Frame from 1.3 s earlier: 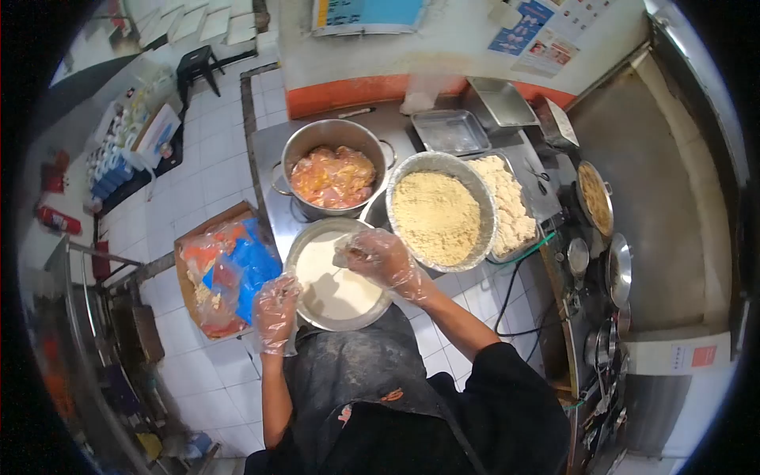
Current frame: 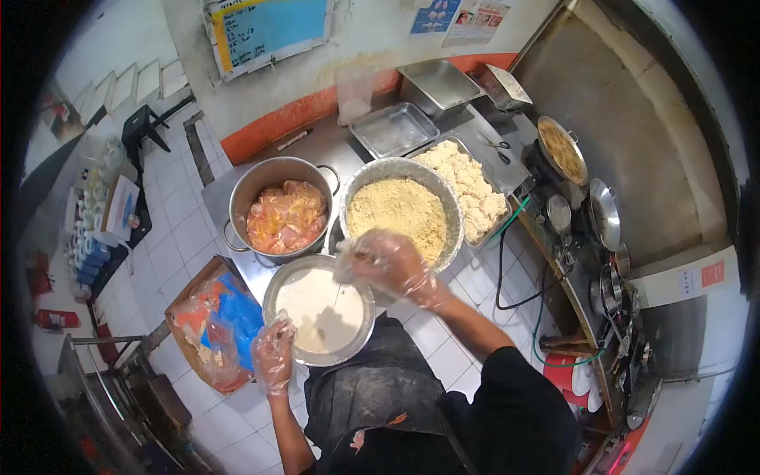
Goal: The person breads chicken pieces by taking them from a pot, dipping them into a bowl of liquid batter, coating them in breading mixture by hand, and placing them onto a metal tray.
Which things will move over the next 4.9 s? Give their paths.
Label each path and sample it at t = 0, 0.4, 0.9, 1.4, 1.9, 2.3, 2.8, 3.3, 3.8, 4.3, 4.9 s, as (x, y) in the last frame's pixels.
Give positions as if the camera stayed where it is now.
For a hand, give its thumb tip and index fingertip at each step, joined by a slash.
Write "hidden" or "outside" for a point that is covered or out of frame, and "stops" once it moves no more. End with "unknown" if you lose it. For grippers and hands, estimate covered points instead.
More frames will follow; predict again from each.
battered chicken piece: (348, 266) (408, 208) (421, 200) (421, 200) hidden hidden hidden hidden (407, 208) hidden hidden
left hand: (290, 334)/(283, 325) (348, 283)/(345, 272) (390, 203)/(360, 204) (383, 203)/(371, 203) (379, 209)/(372, 206) (369, 224)/(357, 211) (345, 224)/(343, 218) (354, 222)/(350, 217) (359, 222)/(353, 217) (398, 217)/(371, 208) (378, 212)/(356, 218)
right hand: (351, 267)/(350, 252) (424, 249)/(421, 237) (415, 190)/(413, 186) (425, 196)/(417, 187) (428, 205)/(424, 192) (380, 173)/(375, 194) (394, 180)/(380, 202) (389, 199)/(384, 197) (418, 212)/(394, 211) (419, 220)/(408, 195) (419, 188)/(411, 181)

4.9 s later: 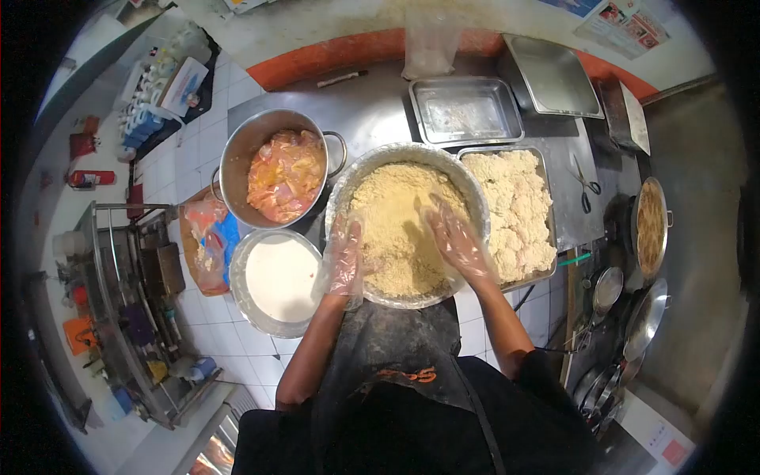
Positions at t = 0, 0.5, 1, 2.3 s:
left hand: (358, 229)/(344, 216) (336, 231)/(316, 208) (396, 217)/(359, 193) (387, 289)/(376, 253)
right hand: (431, 218)/(435, 197) (363, 178)/(356, 181) (482, 179)/(461, 168) (531, 220)/(538, 204)

